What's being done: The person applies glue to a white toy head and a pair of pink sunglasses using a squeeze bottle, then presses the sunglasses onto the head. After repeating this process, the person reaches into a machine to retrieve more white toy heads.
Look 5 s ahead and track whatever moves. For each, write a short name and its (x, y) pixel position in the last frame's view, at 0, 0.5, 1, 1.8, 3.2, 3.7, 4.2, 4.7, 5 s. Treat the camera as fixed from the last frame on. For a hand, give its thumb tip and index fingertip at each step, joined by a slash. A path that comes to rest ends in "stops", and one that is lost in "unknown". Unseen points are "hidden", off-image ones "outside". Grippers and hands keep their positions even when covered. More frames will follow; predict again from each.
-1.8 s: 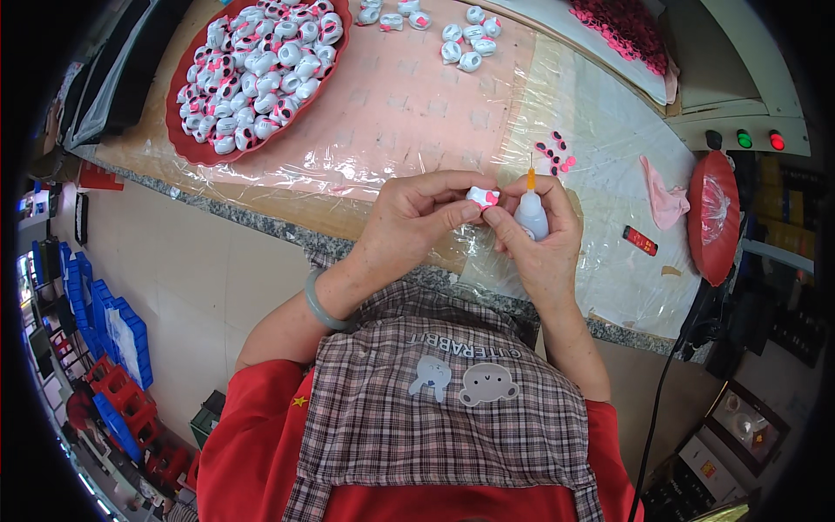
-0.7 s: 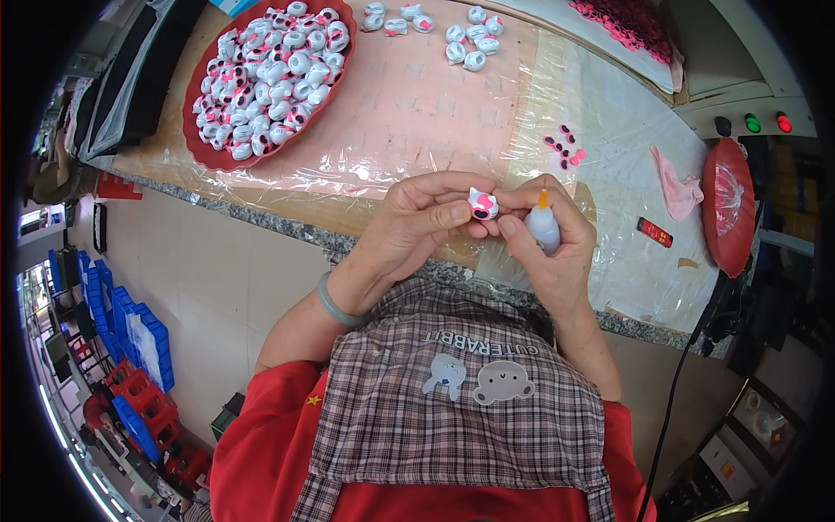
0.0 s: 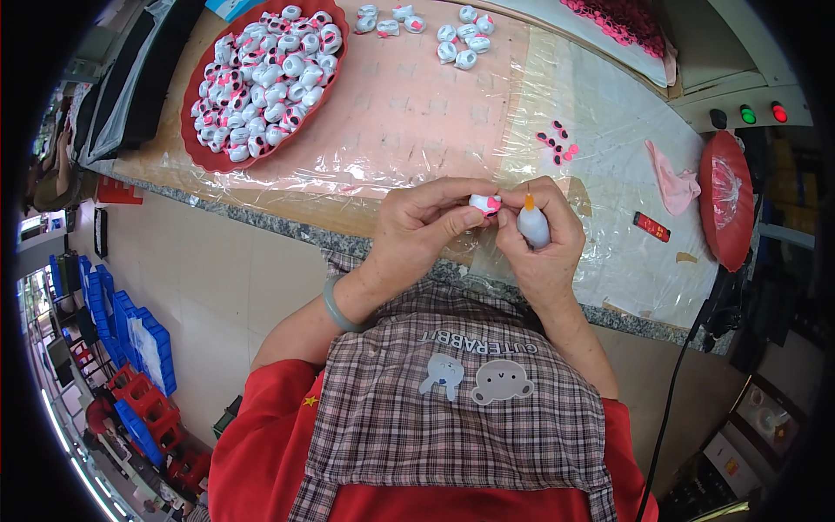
glue squeeze bottle with orange tip: (532, 224) (540, 211) (538, 208) (546, 214) (592, 215) (586, 218) (579, 219) stops
white toy head with pink bow: (484, 205) (488, 196) (477, 185) hidden hidden hidden hidden hidden hidden
white toy head with pink bow: (415, 23) (415, 23) (415, 23) hidden (483, 185) stops
tiny pink sunglasses: (492, 214) (487, 204) (487, 192) hidden hidden hidden hidden hidden hidden
left hand: (479, 214)/(489, 185) (483, 212)/(493, 177) (477, 202)/(489, 169) (410, 34)/(425, 15) (480, 203)/(487, 169) (479, 204)/(485, 170) stops
right hand: (500, 209)/(508, 197) (501, 208)/(506, 196) (500, 201)/(509, 183) (510, 211)/(515, 196) (601, 219)/(619, 167) (590, 225)/(612, 173) (582, 223)/(601, 171) stops

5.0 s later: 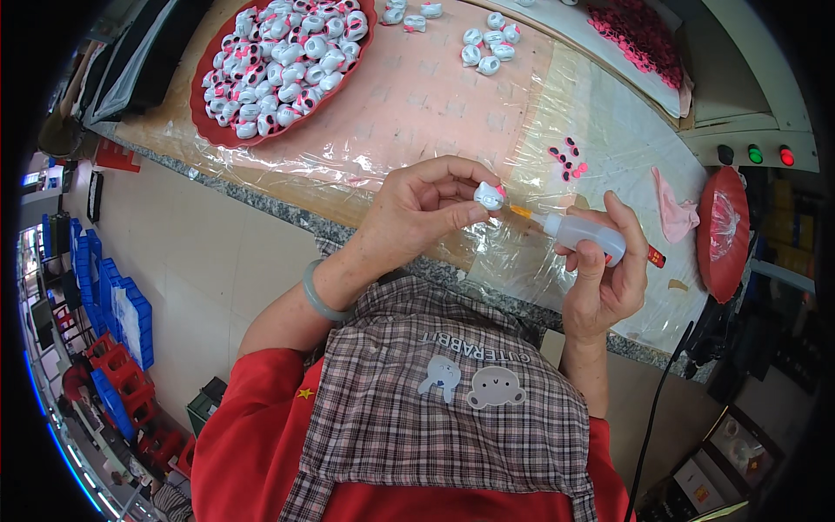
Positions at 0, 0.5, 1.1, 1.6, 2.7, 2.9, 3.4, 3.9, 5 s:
glue squeeze bottle with orange tip: (584, 235) (590, 235) (587, 237) (581, 232) (582, 184) (598, 189) (566, 234) (558, 225) (536, 226)
white toy head with pink bow: (489, 196) (492, 197) (488, 196) (492, 196) (495, 202) (495, 202) (501, 212) (503, 220) (497, 202)
tiny pink sunglasses: (566, 171) (566, 171) (566, 171) (566, 171) (572, 169) (573, 169) (514, 222) (509, 227) (506, 208)
left hand: (484, 213)/(493, 182) (482, 207)/(494, 181) (478, 204)/(493, 181) (480, 203)/(498, 182) (484, 214)/(498, 190) (484, 213)/(500, 188) (492, 225)/(504, 197) (491, 232)/(506, 206) (496, 214)/(504, 194)
right hand: (587, 241)/(609, 194) (596, 241)/(616, 194) (591, 242)/(614, 198) (585, 236)/(603, 191) (571, 179)/(582, 171) (575, 179)/(581, 176) (524, 230)/(528, 219) (517, 230)/(534, 209) (511, 215)/(521, 205)

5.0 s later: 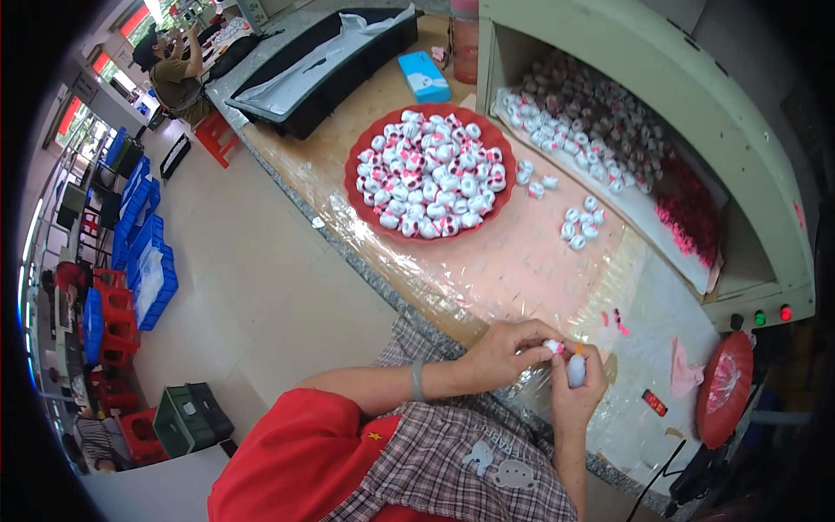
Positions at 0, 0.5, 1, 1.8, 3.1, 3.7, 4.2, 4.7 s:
glue squeeze bottle with orange tip: (575, 369) (582, 360) (591, 355) (583, 356) (592, 373) (611, 368) (623, 374) (616, 375)
white toy head with pink bow: (568, 231) (568, 231) (568, 231) (568, 231) (561, 233) (560, 322) (559, 333) (557, 334)
left hand: (550, 354)/(560, 341) (554, 354)/(566, 339) (555, 349)/(564, 334) (550, 345)/(561, 332) (557, 243)/(567, 229) (561, 314)/(575, 309) (551, 337)/(566, 319) (550, 341)/(564, 322)
right hand: (560, 357)/(569, 352) (567, 354)/(577, 347) (569, 344)/(576, 341) (559, 345)/(564, 338) (568, 364)/(576, 351) (606, 365)/(617, 348) (631, 374)/(648, 346) (617, 376)/(642, 348)

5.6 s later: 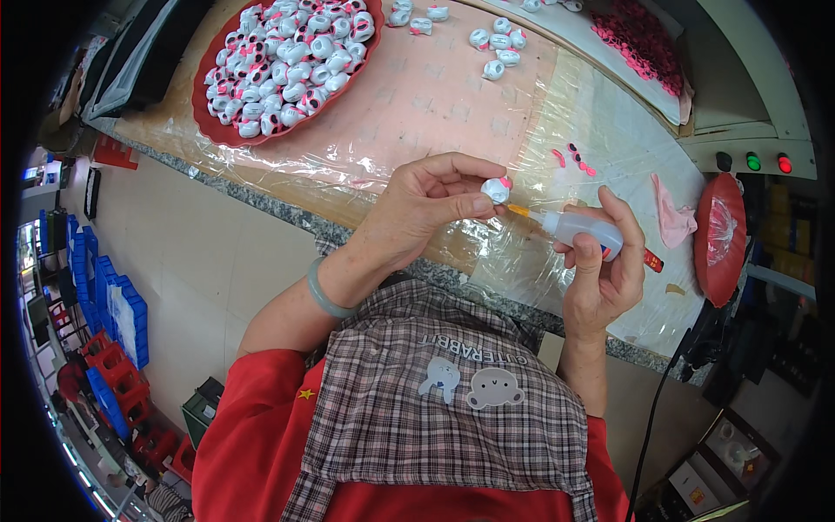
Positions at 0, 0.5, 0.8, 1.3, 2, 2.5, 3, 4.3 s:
glue squeeze bottle with orange tip: (583, 232) (586, 232) (587, 232) (589, 229) (584, 227) (613, 201) (578, 172) (562, 213)
white toy head with pink bow: (496, 189) (495, 188) (495, 186) (497, 190) (493, 186) (492, 183) hidden (504, 206)
tiny pink sunglasses: (558, 158) (558, 158) (558, 158) (558, 158) (558, 158) (558, 158) hidden (525, 211)
left hand: (488, 201)/(500, 171) (484, 197)/(498, 172) (482, 193)/(500, 169) (483, 191)/(504, 172) (480, 188)/(502, 167) (476, 186)/(497, 166) unknown
right hand: (582, 232)/(604, 189) (582, 232)/(607, 193) (587, 232)/(610, 191) (589, 227)/(610, 188) (583, 226)/(603, 187) (597, 198)/(612, 183) (577, 172)/(567, 151) (522, 219)/(532, 200)

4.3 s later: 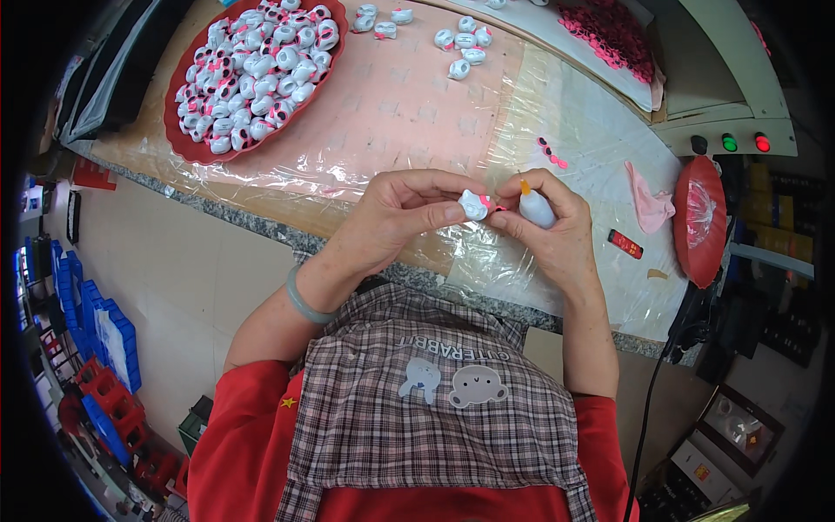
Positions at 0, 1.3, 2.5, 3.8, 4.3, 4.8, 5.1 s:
glue squeeze bottle with orange tip: (535, 207) (538, 207) (509, 217) (505, 196) (540, 212) stops
white toy head with pink bow: (475, 205) (475, 206) (462, 200) (459, 184) hidden hidden hidden
white toy head with pink bow: (459, 69) (459, 69) (459, 69) (459, 69) (459, 69) (467, 65) (465, 105)
tiny pink sunglasses: (497, 209) (482, 215) (467, 208) hidden hidden hidden hidden
left hand: (462, 213)/(481, 189) (468, 217)/(479, 192) (459, 207)/(469, 187) (451, 192)/(462, 174) (263, 71)/(272, 32) (462, 76)/(459, 60) (459, 119)/(470, 98)
right hand: (495, 217)/(504, 197) (496, 212)/(512, 197) (470, 207)/(497, 195) (463, 193)/(472, 181) (517, 206)/(507, 189) (515, 210)/(506, 192) (537, 207)/(542, 190)

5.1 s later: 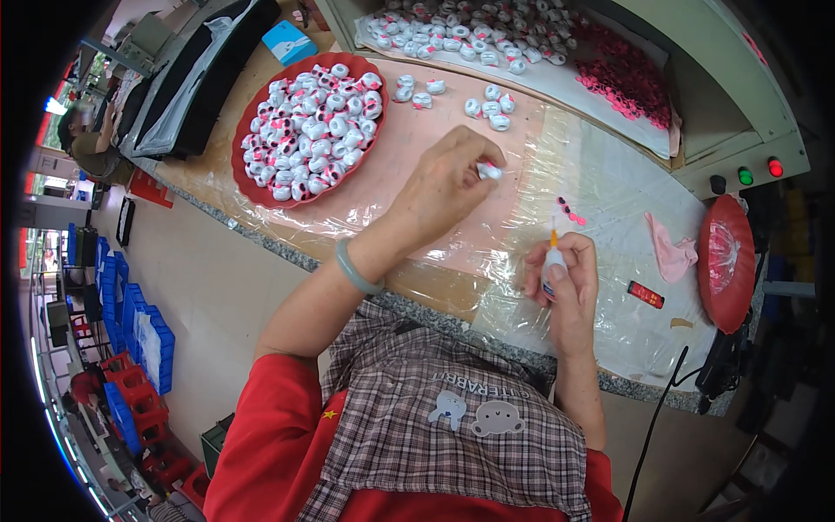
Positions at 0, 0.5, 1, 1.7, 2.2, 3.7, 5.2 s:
glue squeeze bottle with orange tip: (553, 270) (577, 261) (575, 273) (571, 274) (566, 272) (572, 268) (616, 243)
white toy head with pink bow: (489, 171) (489, 242) (490, 245) (489, 244) (492, 244) (490, 244) (485, 244)
left hand: (486, 183)/(495, 164) (483, 255)/(495, 227) (484, 256)/(496, 230) (486, 256)/(496, 230) (485, 253)/(498, 232) (483, 251)/(496, 231) (474, 246)/(490, 230)
right hand: (552, 262)/(558, 246) (567, 262)/(584, 232) (577, 274)/(596, 233) (572, 275)/(592, 237) (567, 272)/(583, 234) (575, 269)/(590, 232) (598, 246)/(614, 224)

